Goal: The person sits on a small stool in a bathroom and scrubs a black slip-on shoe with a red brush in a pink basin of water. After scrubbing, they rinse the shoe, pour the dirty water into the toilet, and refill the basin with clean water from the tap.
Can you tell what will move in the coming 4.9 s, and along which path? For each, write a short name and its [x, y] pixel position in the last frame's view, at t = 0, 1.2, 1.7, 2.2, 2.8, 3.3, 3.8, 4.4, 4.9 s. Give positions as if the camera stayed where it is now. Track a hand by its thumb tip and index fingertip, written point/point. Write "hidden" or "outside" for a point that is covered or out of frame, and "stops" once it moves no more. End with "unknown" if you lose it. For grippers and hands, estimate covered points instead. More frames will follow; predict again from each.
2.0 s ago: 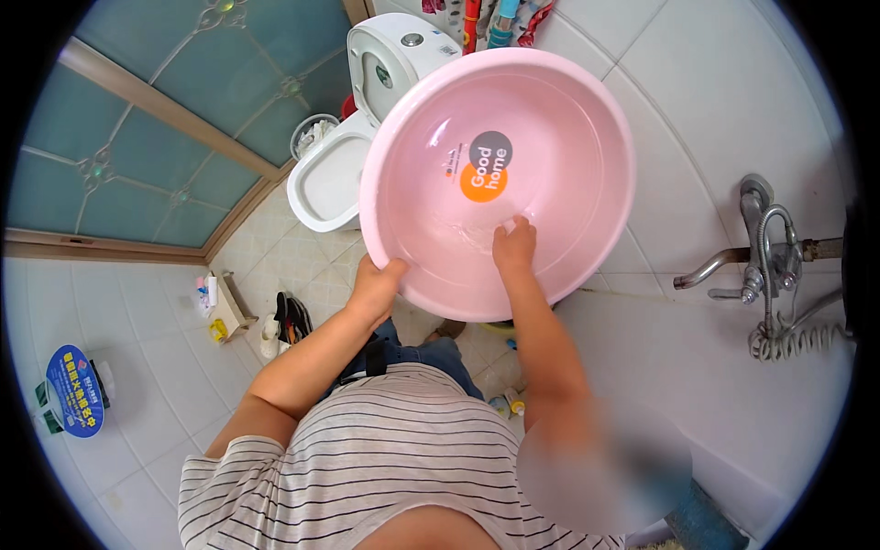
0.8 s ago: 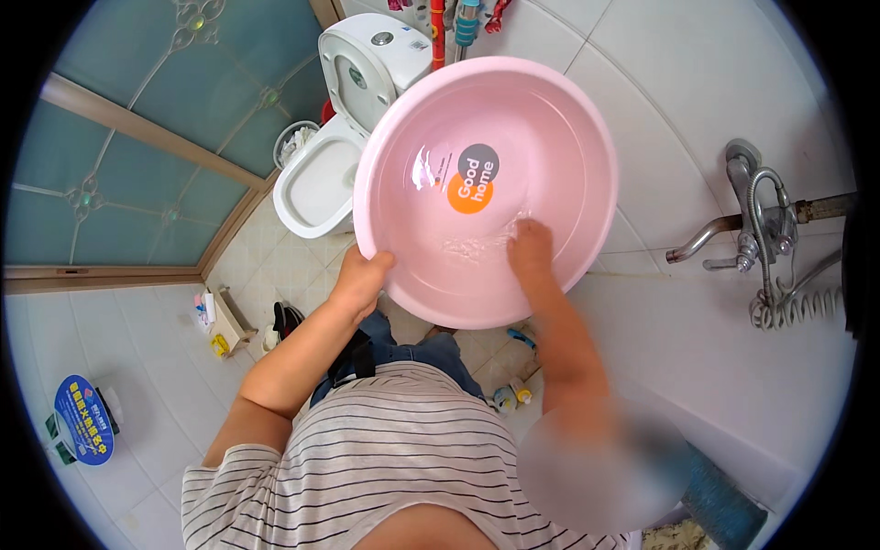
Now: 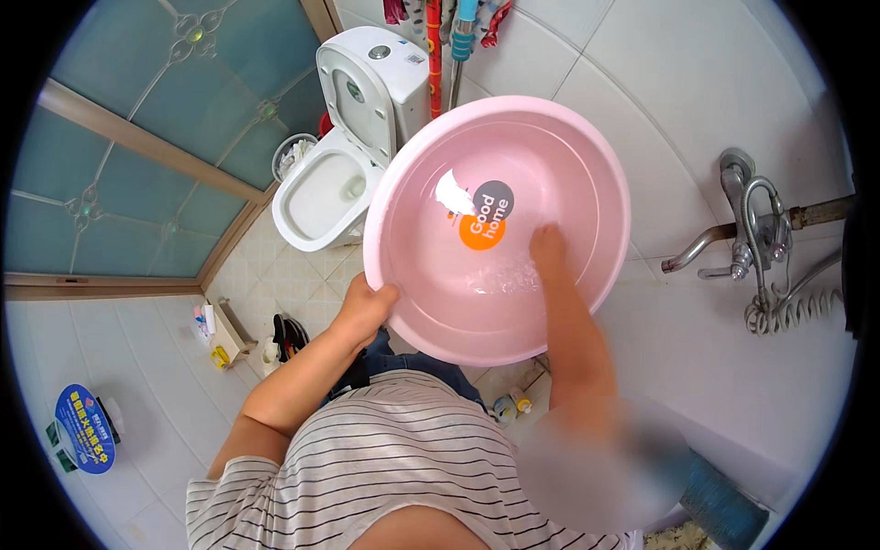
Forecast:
pink plastic basin: [496, 230] [513, 241] [488, 219] [497, 222] [475, 213] [489, 211] [497, 215] [484, 199] [481, 183]
left hand: [398, 289]/[405, 271] [409, 291]/[416, 273] [397, 277]/[404, 262] [398, 282]/[405, 267] [381, 281]/[389, 266] [394, 279]/[403, 265] [396, 276]/[404, 258] [383, 274]/[392, 254] [383, 256]/[391, 241]
right hand: [535, 229]/[539, 230] [435, 213]/[432, 206] [543, 239]/[543, 241] [437, 218]/[432, 211] [552, 205]/[551, 217] [445, 240]/[446, 205] [397, 200]/[368, 170] [527, 212]/[544, 189] [408, 241]/[403, 234]

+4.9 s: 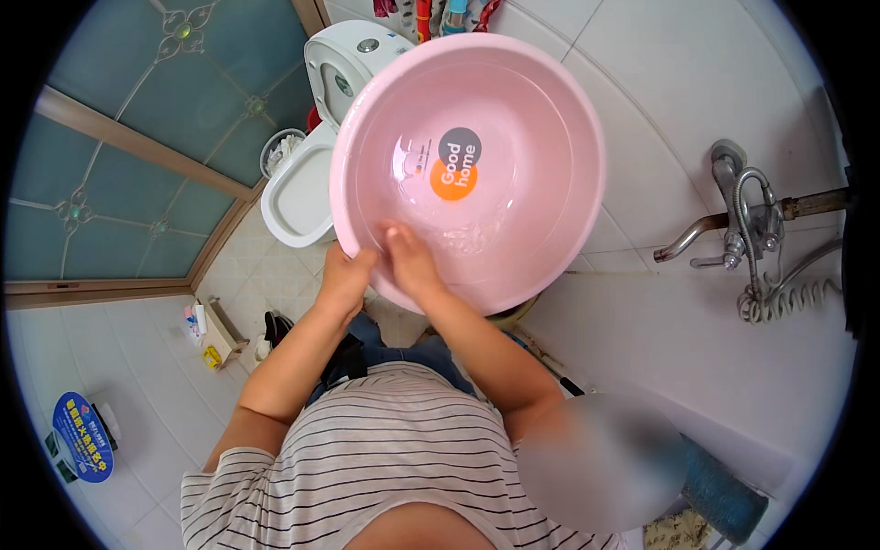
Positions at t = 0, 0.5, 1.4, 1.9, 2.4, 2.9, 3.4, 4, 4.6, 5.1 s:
pink plastic basin: [467, 175] [455, 169] [487, 226] [456, 211] [402, 202] [323, 201] [279, 165] [248, 154] [237, 144] [245, 142]
left hand: [372, 251]/[379, 236] [353, 242]/[359, 224] [374, 280]/[385, 260] [359, 271]/[369, 255] [314, 266]/[324, 252] [280, 280]/[293, 268] [237, 240]/[243, 232] [214, 195]/[206, 177] [206, 194]/[199, 166] [201, 185]/[199, 159]
right hand: [396, 236]/[390, 229] [491, 278]/[496, 248] [430, 174]/[419, 172] [480, 246]/[480, 251] [425, 200]/[434, 189] [386, 187]/[387, 161] [349, 178]/[349, 153] [317, 198]/[315, 175] [309, 212]/[305, 190] [309, 219]/[307, 197]

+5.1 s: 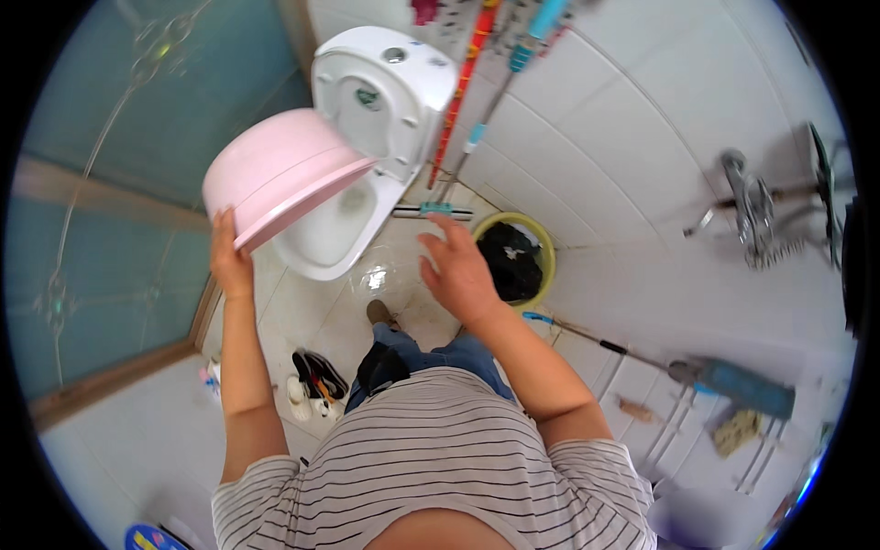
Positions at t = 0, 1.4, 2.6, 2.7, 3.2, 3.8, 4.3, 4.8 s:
pink plastic basin: [285, 179] [628, 259] [634, 272] [633, 272] [608, 270] [567, 276] [532, 284] [545, 267]
olive green basin of dark laundry: [510, 260] [510, 260] [510, 260] [510, 260] hidden hidden [496, 281] [496, 284]
left hand: [233, 240]/[228, 208] [553, 271]/[548, 256] [569, 284]/[562, 270] [570, 285]/[563, 271] [549, 282]/[543, 272] [524, 271]/[520, 262] [510, 261]/[508, 250] [514, 261]/[513, 253]
right hand: [429, 261]/[426, 238] [711, 226]/[707, 227] [714, 233]/[715, 230] [715, 239]/[717, 233] [620, 363]/[624, 358] [497, 330]/[496, 331] [491, 297]/[488, 297] [481, 316]/[480, 314]

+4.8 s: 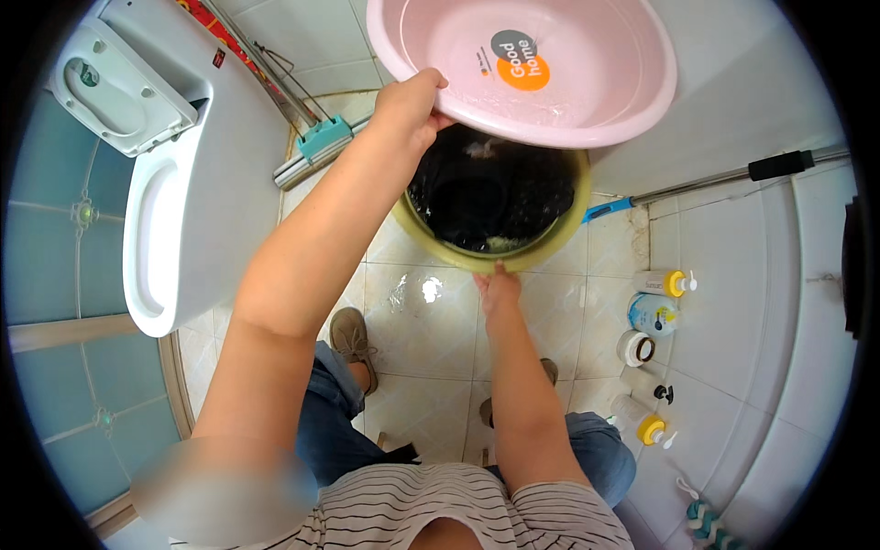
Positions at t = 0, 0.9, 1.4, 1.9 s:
pink plastic basin: [523, 52] [513, 107] [497, 129] [498, 137]
olive green basin of dark laundry: [492, 190] [473, 331] stops
left hand: [441, 80]/[437, 77] [441, 152]/[439, 149] [445, 177]/[441, 174] [439, 191]/[433, 187]
right hand: [499, 261]/[498, 260] [460, 425]/[455, 426] [426, 355]/[416, 368] [462, 301]/[456, 301]

